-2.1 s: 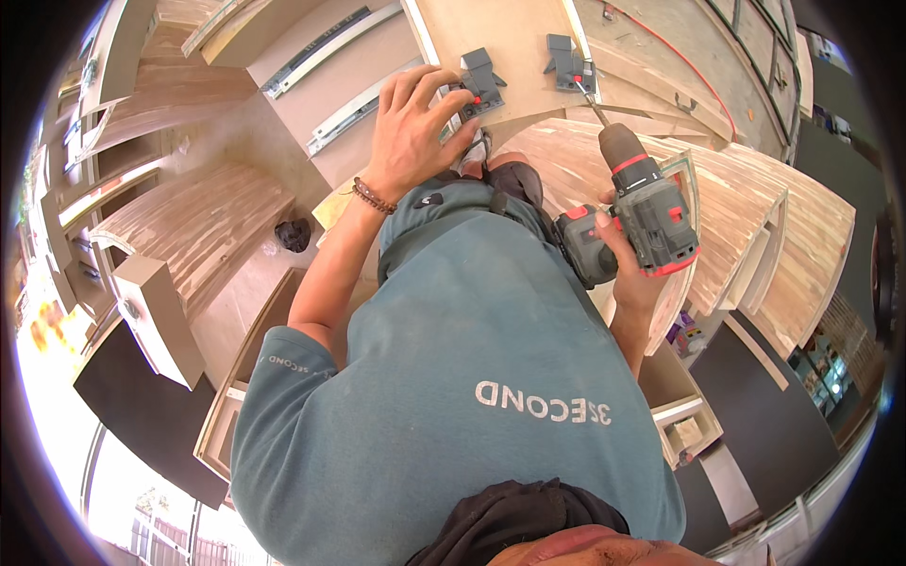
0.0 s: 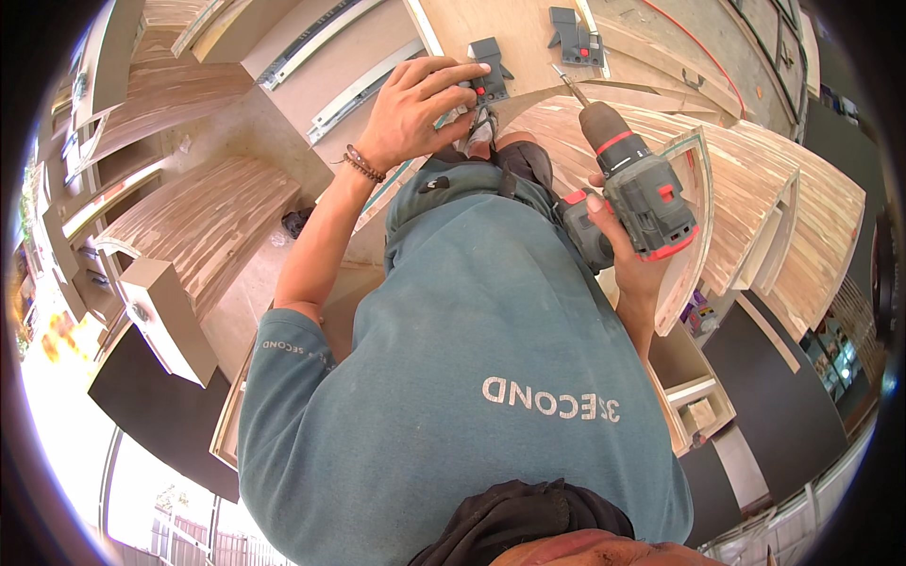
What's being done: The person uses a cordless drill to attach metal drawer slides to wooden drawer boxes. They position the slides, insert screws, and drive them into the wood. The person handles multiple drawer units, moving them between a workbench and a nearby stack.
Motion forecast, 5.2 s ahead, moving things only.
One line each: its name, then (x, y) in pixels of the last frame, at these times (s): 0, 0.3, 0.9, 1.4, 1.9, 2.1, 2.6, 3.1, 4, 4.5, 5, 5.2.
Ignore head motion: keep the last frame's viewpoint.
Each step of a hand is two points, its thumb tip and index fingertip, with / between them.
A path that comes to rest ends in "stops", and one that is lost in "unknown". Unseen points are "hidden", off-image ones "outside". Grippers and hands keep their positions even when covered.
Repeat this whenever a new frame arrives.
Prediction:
grey and red cordless drill: (640, 194) (632, 199) (630, 193) (606, 164) (598, 146) (599, 138) (588, 118) (574, 118) (560, 119) (572, 140) (670, 179) (658, 197)
small silver screw: (556, 69) (537, 76) (525, 85) (502, 99) (496, 104) (495, 104) hidden hidden hidden hidden hidden hidden
left hand: (466, 112)/(464, 104) (465, 114)/(467, 103) (479, 112)/(479, 99) (484, 110)/(485, 99) (484, 110)/(485, 100) (485, 111)/(484, 99) (482, 111)/(484, 99) (471, 116)/(486, 99) (473, 126)/(482, 103) (473, 118)/(481, 103) outside outside
right hand: (592, 200)/(610, 173) (586, 205)/(612, 180) (587, 213)/(616, 163) (592, 205)/(599, 129) (595, 191)/(593, 118) (594, 183)/(595, 112) (592, 175)/(599, 99) (590, 154)/(567, 80) (572, 160)/(554, 93) (590, 170)/(562, 89) (632, 210)/(661, 172) (624, 223)/(657, 179)

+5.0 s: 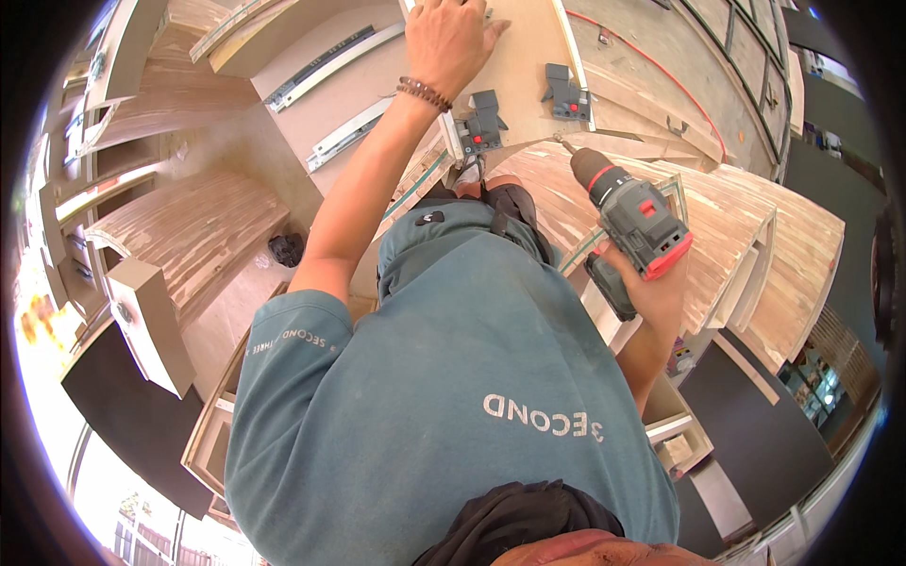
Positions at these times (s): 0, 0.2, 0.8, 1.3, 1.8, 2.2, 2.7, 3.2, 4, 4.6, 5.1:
grey and red cordless drill: (636, 219) (624, 236) (574, 243) (577, 257) (569, 256) (576, 254) (595, 227) (583, 184) (571, 169) (560, 173) (551, 170)
small silver screw: hidden hidden (482, 147) (488, 165) (485, 167) (482, 170) (494, 146) (494, 150) (489, 147) hidden hidden
left hand: (495, 23)/(479, 15) (491, 16)/(480, 17) (468, 138)/(487, 136) (471, 153)/(491, 163) (468, 158)/(489, 169) (469, 161)/(490, 170) (488, 179)/(490, 166) (491, 153)/(507, 106) (494, 153)/(508, 112) stops
right hand: (599, 248)/(628, 213) (592, 260)/(624, 219) (549, 261)/(569, 196) (554, 272)/(569, 211) (550, 270)/(562, 210) (553, 273)/(563, 210) (568, 256)/(585, 189) (590, 222)/(581, 151) (576, 203)/(564, 135) (560, 209)/(553, 137) (553, 202)/(546, 139)

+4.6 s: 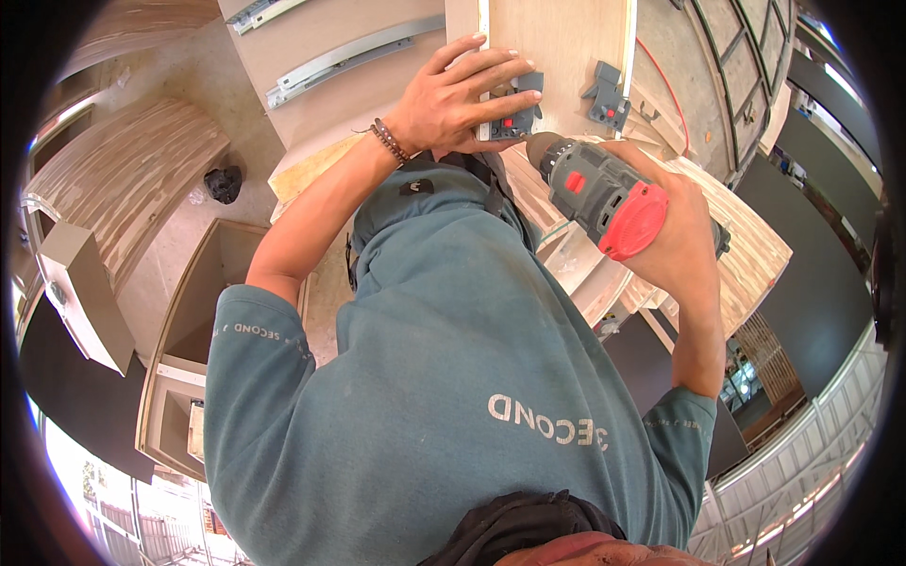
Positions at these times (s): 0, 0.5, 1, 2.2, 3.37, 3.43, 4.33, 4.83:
grey and red cordless drill: (596, 192) (586, 186) (585, 200) (660, 256) (695, 241) (702, 242) (347, 454) (325, 465)
left hand: (506, 133)/(540, 102) (504, 133)/(540, 99) (498, 130)/(535, 96) (569, 126)/(593, 87) (566, 154)/(571, 91) (542, 152)/(526, 92) outside outside
right hand: (587, 229)/(599, 153) (581, 219)/(591, 152) (597, 231)/(604, 159) (633, 252)/(654, 237) (663, 237)/(681, 212) (668, 241)/(686, 213) (314, 436)/(302, 412) (289, 440)/(276, 409)

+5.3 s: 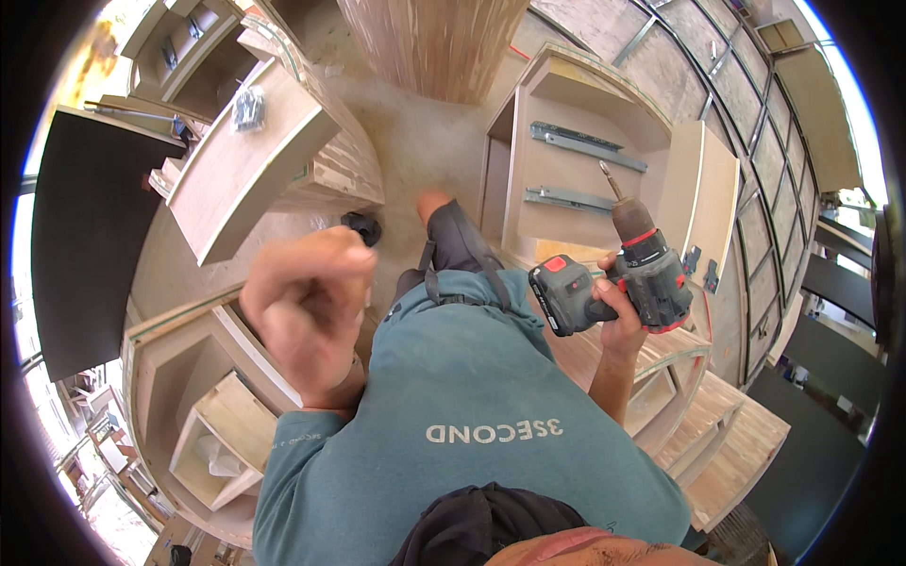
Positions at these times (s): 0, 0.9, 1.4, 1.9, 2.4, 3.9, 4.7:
grey and red cordless drill: (653, 280) (556, 87) (484, 19) (462, 34) (494, 85) (557, 417) (519, 465)
left hand: (266, 330)/(360, 250) (357, 39)/(347, 43) (263, 135)/(234, 134) (268, 48)/(249, 39) (367, 46)/(371, 35) (608, 342)/(609, 337) (625, 355)/(621, 352)
right hand: (602, 285)/(615, 258) (525, 103)/(536, 88) (471, 39)/(471, 9) (452, 48)/(471, 16) (472, 88)/(515, 73) (555, 394)/(559, 401) (531, 441)/(522, 459)

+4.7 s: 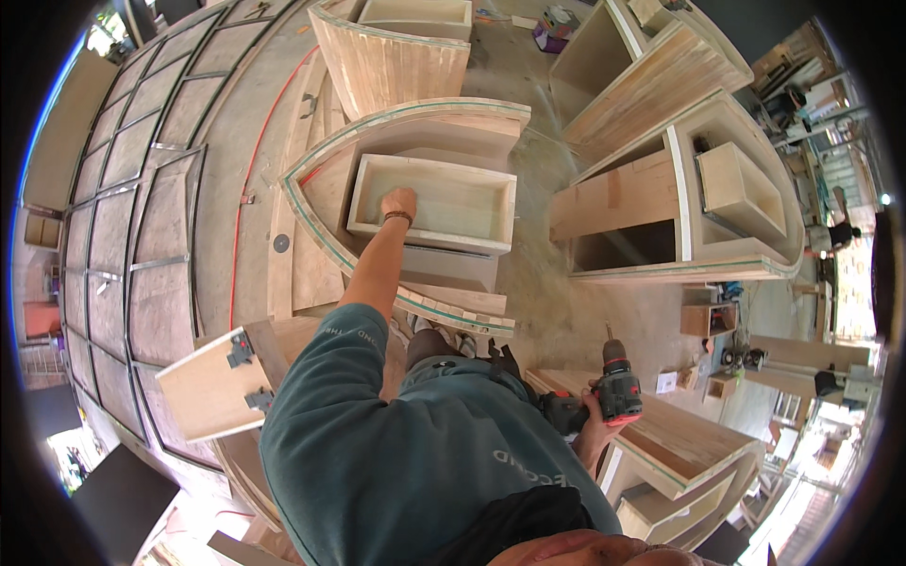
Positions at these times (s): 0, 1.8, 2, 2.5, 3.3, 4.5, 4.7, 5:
grey and red cordless drill: (616, 391) (597, 350) (595, 346) (591, 362) (594, 359) (594, 339) (592, 331) (555, 327)
left hand: (406, 198)/(406, 202) (403, 201)/(402, 204) (400, 205)/(399, 207) (407, 208)/(403, 211) (400, 201)/(398, 205) (402, 170)/(406, 164) (417, 219)/(422, 209) (408, 283)/(410, 267)
right hand: (584, 395)/(608, 382) (569, 357)/(584, 348) (568, 352)/(581, 346) (566, 370)/(587, 358) (567, 370)/(586, 358) (568, 347)/(583, 340) (562, 342)/(574, 332) (529, 349)/(534, 331)

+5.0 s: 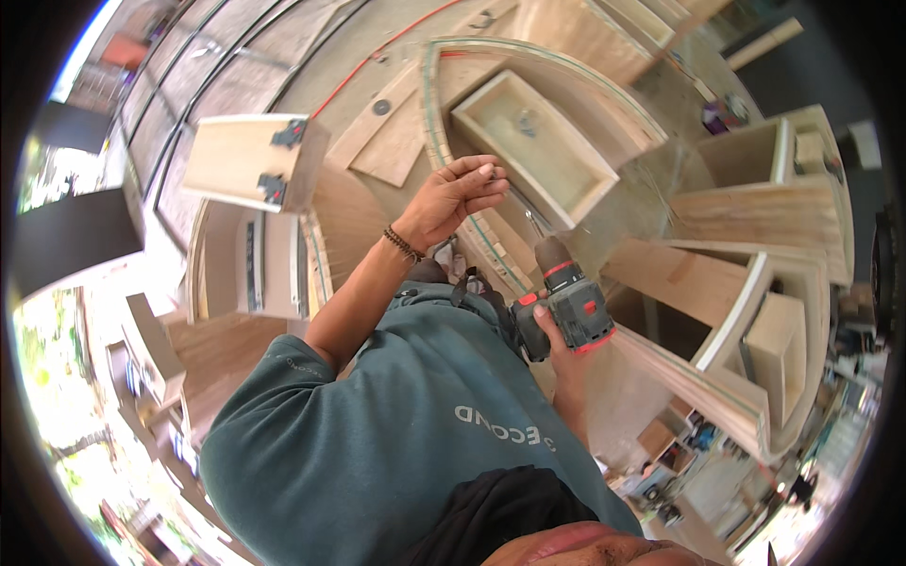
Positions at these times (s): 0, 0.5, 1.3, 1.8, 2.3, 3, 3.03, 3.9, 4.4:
grey and red cordless drill: (575, 306) (501, 247) (358, 164) (364, 108) (383, 102) (365, 98) (364, 98) (350, 95) (333, 92)
small silver screw: (494, 174) (397, 183) (276, 155) (291, 108) (314, 105) (305, 108) (305, 108) (296, 112) (292, 122)
left hand: (481, 169)/(493, 161) (375, 179)/(386, 169) (265, 168)/(277, 154) (262, 157)/(256, 154) (316, 148)/(295, 130) stops
right hand: (538, 307)/(554, 296) (460, 272)/(467, 244) (338, 201)/(338, 176) (345, 148)/(347, 122) (369, 132)/(368, 114) (349, 133)/(359, 98) (349, 132)/(359, 97) (335, 126)/(353, 100) (337, 111)/(343, 89)

